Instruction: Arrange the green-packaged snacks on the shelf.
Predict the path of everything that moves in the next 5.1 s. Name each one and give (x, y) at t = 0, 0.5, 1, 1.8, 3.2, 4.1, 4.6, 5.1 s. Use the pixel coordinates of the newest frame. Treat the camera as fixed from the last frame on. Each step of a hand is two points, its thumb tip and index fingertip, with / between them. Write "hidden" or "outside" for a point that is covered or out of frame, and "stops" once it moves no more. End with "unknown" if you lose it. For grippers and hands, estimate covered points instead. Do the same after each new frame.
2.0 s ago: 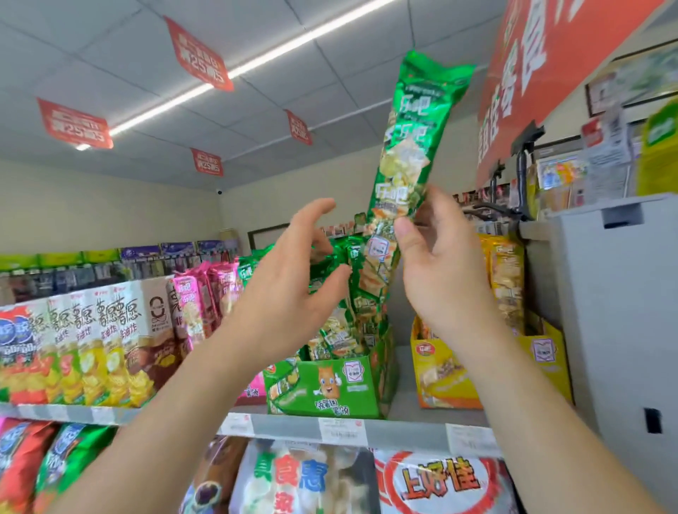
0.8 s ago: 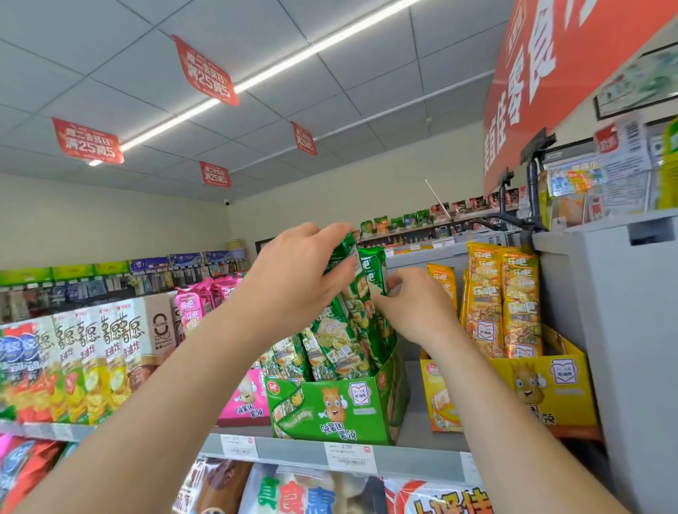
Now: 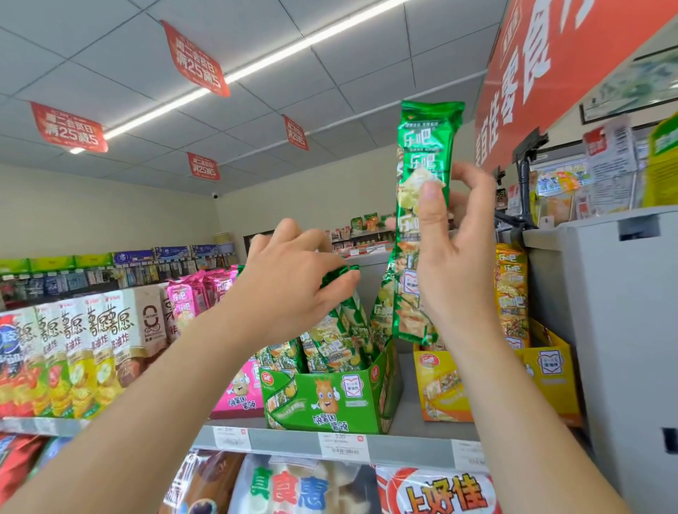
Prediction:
long green snack packet: (421, 223) (434, 401) (389, 418) (393, 438) (308, 467) (308, 421) (319, 391) (357, 324)
left hand: (362, 266)/(354, 262) (395, 278)/(391, 244) (303, 306)/(312, 320) (416, 483)/(362, 406) (335, 457)/(346, 421) (309, 448)/(277, 384) (318, 417)/(299, 363) (379, 344)/(288, 231)
right hand: (427, 181)/(433, 168) (422, 353)/(420, 309) (434, 478)/(402, 448) (464, 476)/(427, 446) outside/(440, 512) outside outside/(427, 506) (387, 458)/(394, 376)

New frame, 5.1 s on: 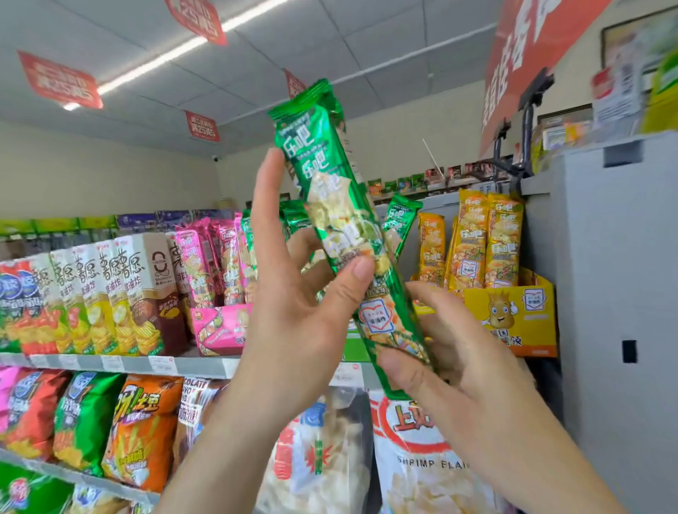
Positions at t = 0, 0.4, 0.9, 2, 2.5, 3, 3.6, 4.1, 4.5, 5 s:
long green snack packet: (352, 242) (360, 165) (322, 86) (363, 206) (367, 238) hidden hidden hidden hidden hidden
long green snack packet: (396, 235) (396, 235) (388, 248) (408, 174) (409, 193) (389, 258) (328, 361) (298, 373) (274, 389) (257, 403)
left hand: (371, 259)/(289, 149) (373, 138)/(310, 11) (333, 59)/outside (386, 178)/(366, 133) (389, 204)/(368, 208) (413, 164)/(393, 149) (251, 255)/(252, 257) (178, 316)/(186, 325) (151, 341)/(192, 343) (148, 358)/(165, 378)
right hand: (375, 358)/(385, 293) (368, 255)/(382, 210) (390, 229)/(428, 186) (421, 145)/(441, 111) (419, 164)/(434, 129) (386, 206)/(393, 162) (368, 400)/(331, 371) (362, 450)/(351, 367) (378, 379)/(356, 352) (343, 410)/(341, 370)

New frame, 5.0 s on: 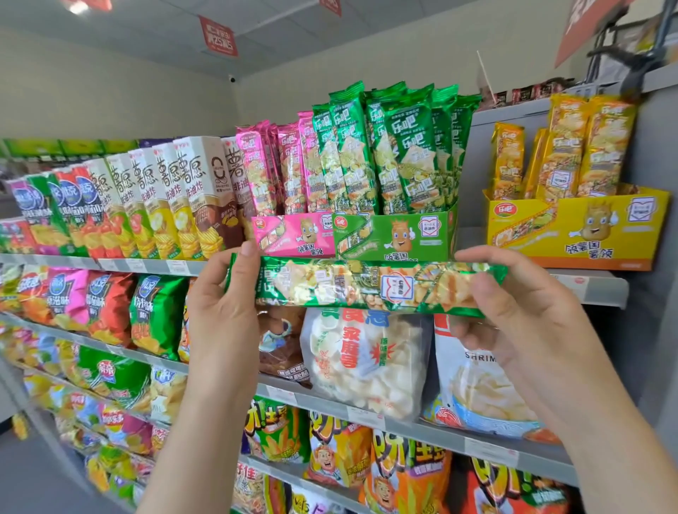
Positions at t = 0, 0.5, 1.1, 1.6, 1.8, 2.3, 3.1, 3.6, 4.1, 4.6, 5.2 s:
long green snack packet: (362, 286) (365, 285) (346, 286) (328, 305) (322, 298) (331, 292) (520, 145) (490, 78) (475, 78) (443, 119) (441, 164)
left hand: (251, 242)/(269, 261) (243, 257)/(274, 270) (263, 250)/(253, 237) (264, 254)/(265, 223) (257, 235)/(283, 240) (289, 233)/(298, 226) (421, 138)/(432, 80) (449, 119)/(470, 76) (433, 114)/(452, 81) (462, 85)/(462, 7) (461, 135)/(458, 76)
right hand: (482, 282)/(451, 259) (482, 294)/(456, 260) (416, 345)/(431, 329) (396, 347)/(375, 322) (393, 372)/(390, 328) (388, 375)/(383, 329) (485, 219)/(504, 181) (457, 127)/(469, 113) (418, 142)/(467, 126) (403, 180)/(452, 167) (502, 45)/(487, 74)

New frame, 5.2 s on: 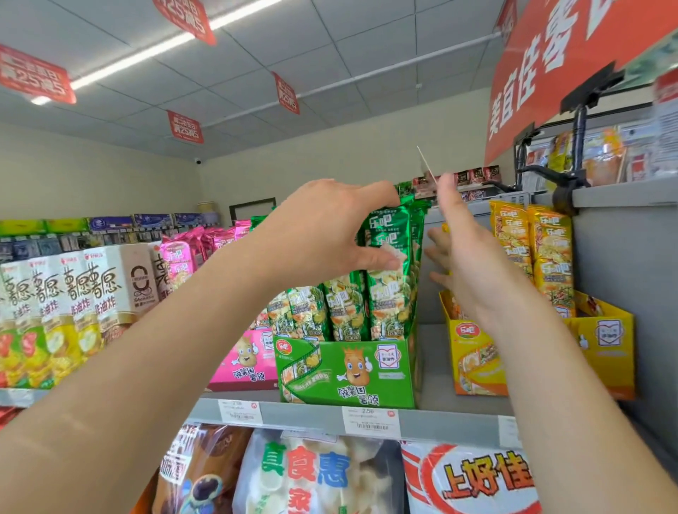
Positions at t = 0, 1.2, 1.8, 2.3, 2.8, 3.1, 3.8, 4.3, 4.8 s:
long green snack packet: (346, 295) (332, 268) (227, 205) (243, 421) (250, 447) (238, 455) (223, 482) (238, 513) outside
left hand: (408, 257)/(398, 195) (350, 240)/(325, 205) (11, 121)/(16, 121) (129, 400)/(131, 378) (105, 423)/(134, 420) (95, 437)/(120, 440) (145, 466)/(141, 429) outside/(223, 500) outside
right hand: (438, 177)/(428, 189) (370, 245)/(365, 204) (383, 272)/(380, 217) (342, 441)/(341, 396) (355, 467)/(355, 423) (339, 496)/(345, 435) outside/(336, 448) (274, 497)/(295, 456) (245, 510)/(243, 447)

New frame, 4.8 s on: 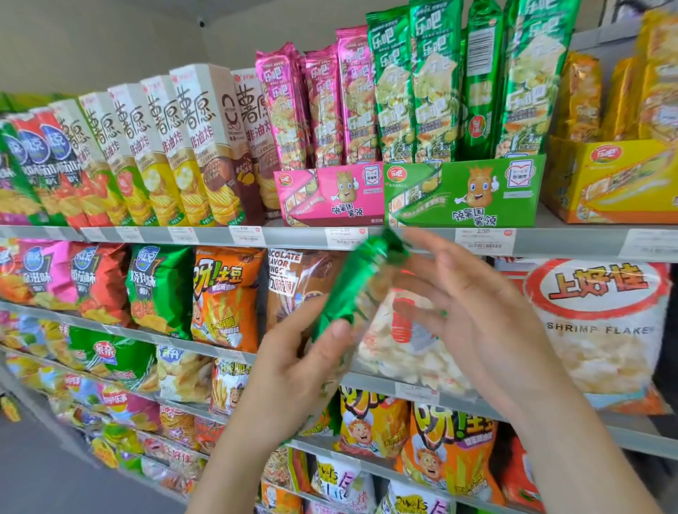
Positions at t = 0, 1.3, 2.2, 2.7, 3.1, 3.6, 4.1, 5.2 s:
long green snack packet: (350, 307) (362, 327) (441, 302) outside outside outside (505, 69) (496, 90)
long green snack packet: (480, 93) (480, 93) (480, 93) (480, 93) (480, 93) (480, 93) hidden outside
left hand: (347, 323)/(363, 311) (299, 373)/(313, 364) (438, 203)/(426, 161) outside outside outside outside outside
right hand: (430, 263)/(398, 235) (408, 255)/(405, 235) (493, 88)/(596, 10) (515, 111)/outside (547, 68)/outside (524, 55)/outside (501, 26)/outside (503, 44)/outside

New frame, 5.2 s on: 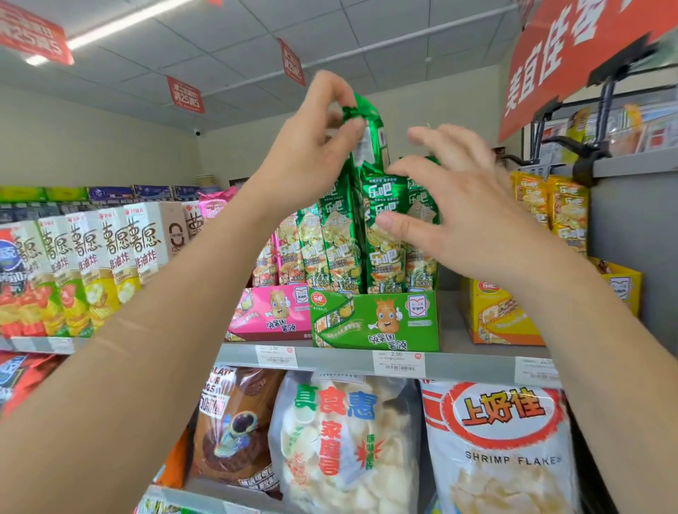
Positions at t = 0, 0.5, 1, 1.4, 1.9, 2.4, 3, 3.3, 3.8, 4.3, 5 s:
long green snack packet: (368, 175) (228, 82) (222, 282) (270, 357) (271, 408) (280, 414) (319, 447) (321, 457) (309, 463) (333, 424) (402, 366)
left hand: (356, 123)/(351, 111) outside (101, 230)/(94, 237) (201, 341)/(161, 311) (169, 384)/(160, 385) (191, 417)/(186, 420) outside/(295, 431) outside/(301, 439) (306, 440)/(323, 415) (327, 382)/(316, 350) (359, 295)/(361, 253)
right hand: (376, 216)/(384, 171) (383, 207)/(404, 128) (330, 312)/(322, 277) (345, 365)/(335, 354) (372, 357)/(353, 433) (330, 421)/(336, 402) (348, 407)/(346, 410) (323, 449)/(323, 411) (315, 443)/(312, 400) (325, 460)/(324, 417) (435, 410)/(397, 369)

